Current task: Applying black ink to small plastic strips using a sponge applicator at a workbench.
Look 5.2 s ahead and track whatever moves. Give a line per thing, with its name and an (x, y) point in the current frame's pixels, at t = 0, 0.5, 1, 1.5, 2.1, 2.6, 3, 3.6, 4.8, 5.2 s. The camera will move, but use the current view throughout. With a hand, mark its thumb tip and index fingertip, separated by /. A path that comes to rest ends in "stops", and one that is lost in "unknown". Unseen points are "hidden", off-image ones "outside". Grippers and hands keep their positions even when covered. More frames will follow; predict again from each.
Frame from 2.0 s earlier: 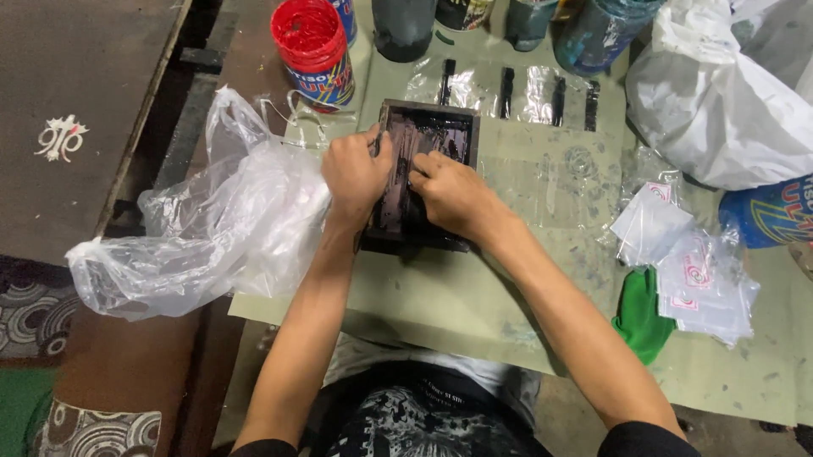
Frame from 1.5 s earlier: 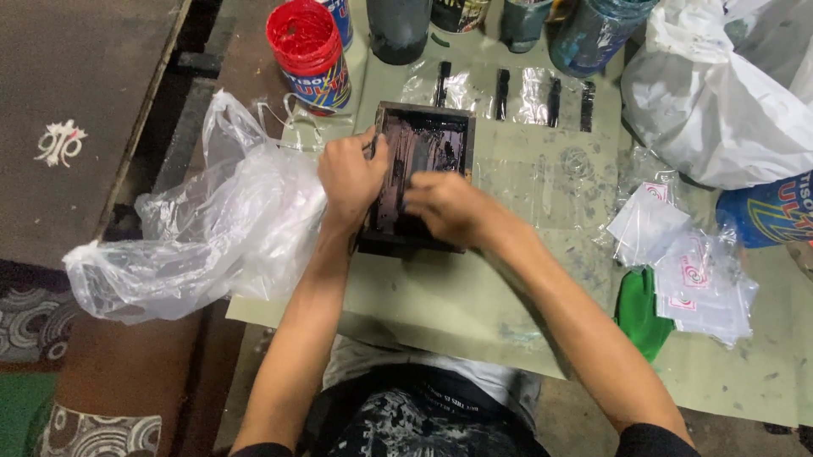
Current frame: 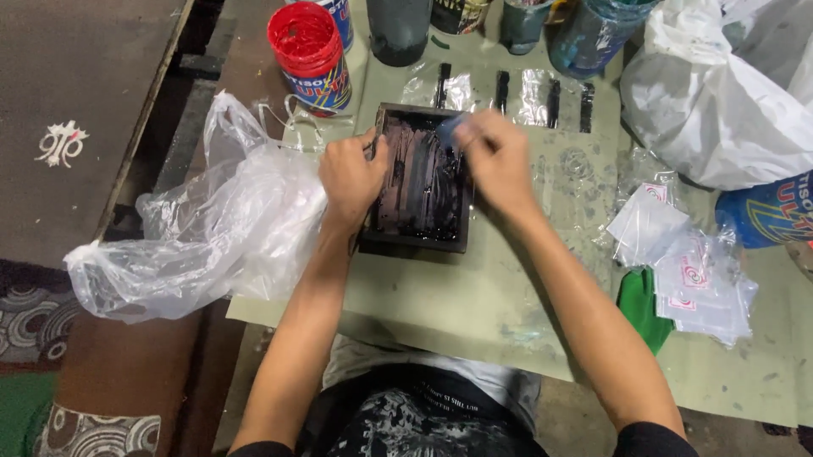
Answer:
wooden screen-printing frame with black ink: (418, 178) (417, 174) (401, 146) (372, 112) (389, 94) (389, 103) (376, 103) (476, 170) (469, 181) (470, 179)
small blue sponge applicator: (452, 129) (500, 110) (505, 104) (538, 93) (449, 135) (545, 93) (549, 96) (548, 100) (526, 111) (526, 110)
left hand: (380, 140)/(376, 131) (380, 141)/(373, 131) (352, 120)/(344, 107) (336, 84)/(344, 77) (353, 64)/(361, 58) (352, 79)/(352, 82) (344, 83)/(342, 72) (431, 133)/(424, 120) (431, 147)/(425, 139) (432, 146)/(424, 137)
right hand: (453, 132)/(450, 140) (504, 102)/(501, 101) (515, 100)/(512, 97) (543, 92)/(535, 95) (456, 131)/(449, 132) (551, 93)/(540, 94) (559, 91)/(548, 90) (561, 92)/(554, 91) (533, 105)/(523, 104) (529, 102)/(520, 105)

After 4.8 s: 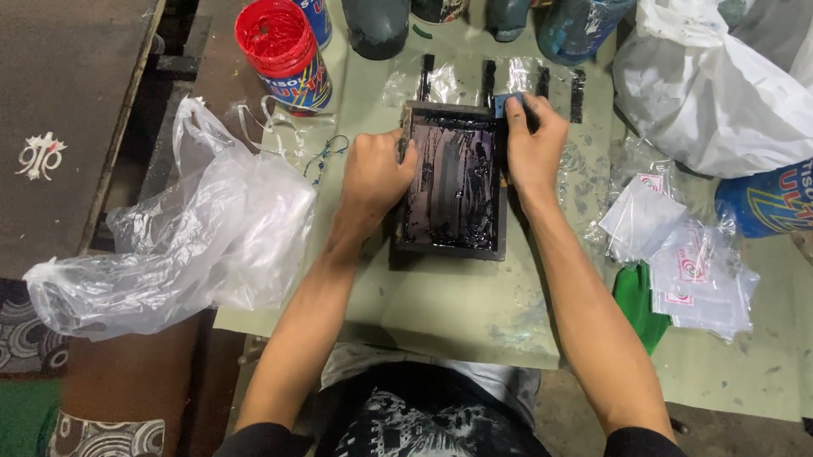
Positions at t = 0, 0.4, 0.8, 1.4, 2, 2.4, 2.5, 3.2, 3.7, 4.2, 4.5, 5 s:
small blue sponge applicator: (507, 105) (506, 105) (499, 108) (465, 125) (457, 123) (456, 120) (453, 123) (448, 154) (446, 215) (459, 133) (451, 126) (444, 192)
left hand: (411, 146)/(404, 138) (411, 145)/(404, 136) (413, 150)/(401, 144) (419, 139)/(401, 126) (406, 134)/(409, 113) (413, 135)/(417, 107) (419, 129)/(419, 101) stops
right hand: (513, 99)/(503, 98) (508, 97)/(500, 99) (499, 104)/(495, 105) (467, 129)/(470, 136) (458, 130)/(462, 129) (459, 132)/(462, 130) (458, 133)/(459, 132) (456, 161)/(450, 167) (459, 222)/(452, 231) (461, 144)/(463, 144) (453, 133)/(453, 140) (456, 194)/(448, 199)

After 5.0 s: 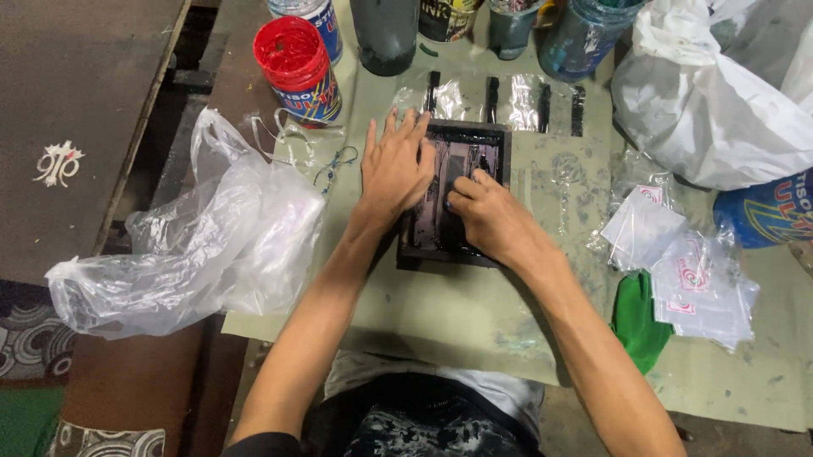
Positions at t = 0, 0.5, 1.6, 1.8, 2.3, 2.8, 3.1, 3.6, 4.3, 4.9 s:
wooden screen-printing frame with black ink: (453, 193) (455, 191) (458, 191) (456, 187) (401, 143) (391, 134) (375, 126) (365, 127) (379, 125) (516, 188)
small blue sponge applicator: (452, 199) (457, 225) (544, 110) (547, 111) (547, 106) (449, 165) (430, 175) (392, 188) (428, 133) (597, 106)
long clear plastic strip with black stripes: (546, 198) (546, 198) (546, 198) (546, 198) (546, 198) (512, 190) (509, 192) (494, 194) (389, 186) (389, 186)
left hand: (426, 138)/(429, 112) (428, 140)/(429, 112) (420, 159)/(409, 153) (415, 153)/(406, 147) (373, 117)/(368, 115) (363, 113)/(362, 110) (355, 111)/(356, 107) (349, 108)/(349, 104) (351, 110)/(350, 105) (468, 147)/(460, 143)
right hand: (463, 201)/(455, 207) (466, 227)/(455, 229) (552, 100)/(554, 105) (552, 101)/(553, 105) (552, 98)/(549, 96) (453, 163)/(450, 156) (430, 175)/(432, 174) (396, 193)/(401, 186) (437, 134)/(432, 127) (602, 104)/(598, 97)

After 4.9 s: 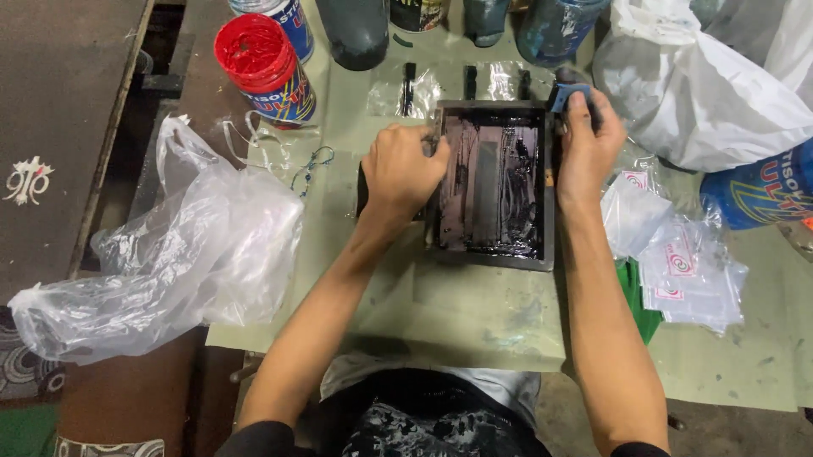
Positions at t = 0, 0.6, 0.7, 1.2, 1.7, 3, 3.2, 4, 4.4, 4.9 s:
small blue sponge applicator: (569, 96) (538, 109) (535, 108) (534, 101) (527, 107) (499, 140) (492, 148) (479, 133) (476, 146) (474, 182)
left hand: (441, 144)/(433, 140) (428, 151)/(419, 160) (429, 149)/(420, 150) (436, 144)/(424, 135) (435, 149)/(424, 140) (434, 143)/(439, 118) (443, 136)/(439, 116) (446, 133)/(440, 109) stops
right hand: (574, 94)/(570, 87) (544, 102)/(540, 96) (540, 100)/(536, 94) (538, 97)/(531, 92) (528, 103)/(523, 99) (502, 149)/(500, 137) (499, 160)/(494, 149) (483, 143)/(479, 141) (485, 154)/(479, 162) (486, 188)/(473, 197)

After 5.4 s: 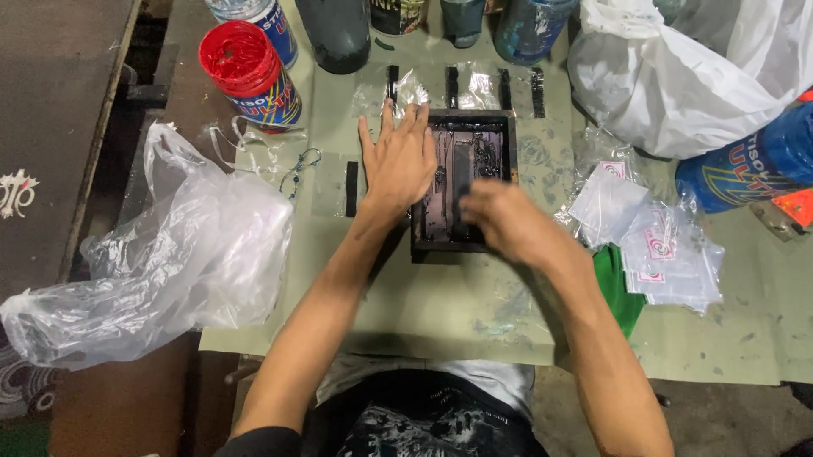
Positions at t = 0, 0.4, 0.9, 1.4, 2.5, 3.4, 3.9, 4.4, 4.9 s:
wooden screen-printing frame with black ink: (465, 182) (465, 180) (464, 182) (463, 182) (477, 179) (572, 134) (589, 140) (496, 189) (497, 186)
small blue sponge applicator: (464, 207) (459, 131) (458, 198) (494, 154) (524, 126) stops
long clear plastic strip with black stripes: (351, 189) (351, 189) (351, 189) (351, 189) (405, 191) (420, 190) (419, 190) (335, 187) (335, 187)
left hand: (427, 132)/(424, 108) (425, 131)/(424, 106) (426, 132)/(425, 108) (426, 131)/(423, 107) (381, 175)/(384, 107) (362, 171)/(381, 123) (371, 143)/(380, 116) (445, 162)/(446, 120) (448, 171)/(454, 122)
right hand: (475, 213)/(464, 216) (460, 141)/(460, 146) (472, 202)/(461, 210) (485, 159)/(488, 139) (515, 155)/(525, 168) (627, 126)/(634, 145) (642, 130)/(643, 130) (537, 171)/(545, 168) (543, 167)/(549, 167)

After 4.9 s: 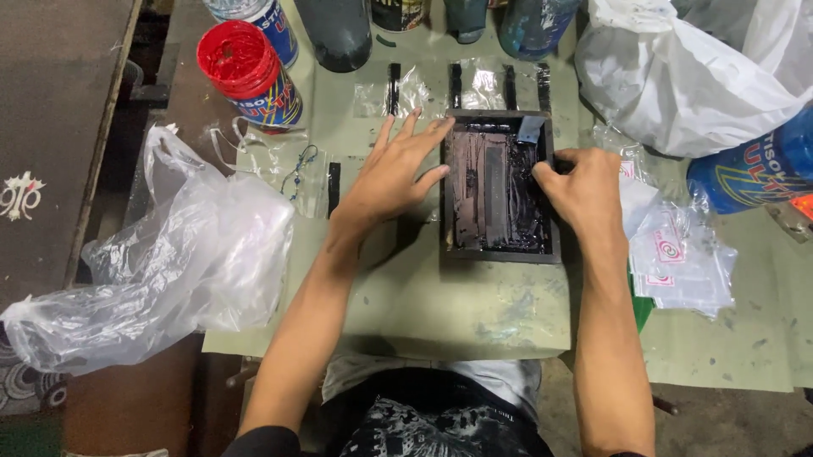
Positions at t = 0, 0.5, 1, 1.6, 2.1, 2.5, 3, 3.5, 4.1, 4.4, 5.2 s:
small blue sponge applicator: (530, 129) (530, 129) (530, 129) (520, 120) (521, 129) (508, 135) (490, 136) (492, 128) (487, 185) (489, 226) (487, 145)
left hand: (448, 173)/(454, 122) (447, 170)/(451, 124) (445, 170)/(450, 129) (451, 172)/(452, 127) (454, 158)/(453, 120) (456, 153)/(452, 121) (450, 153)/(452, 117) stops
right hand: (547, 168)/(553, 167) (542, 157)/(551, 152) (536, 159)/(547, 153) (526, 134)/(527, 103) (520, 130)/(520, 107) (513, 148)/(509, 140) (493, 143)/(489, 150) (495, 131)/(492, 140) (496, 190)/(487, 197) (503, 233)/(485, 230) (496, 152)/(486, 153)

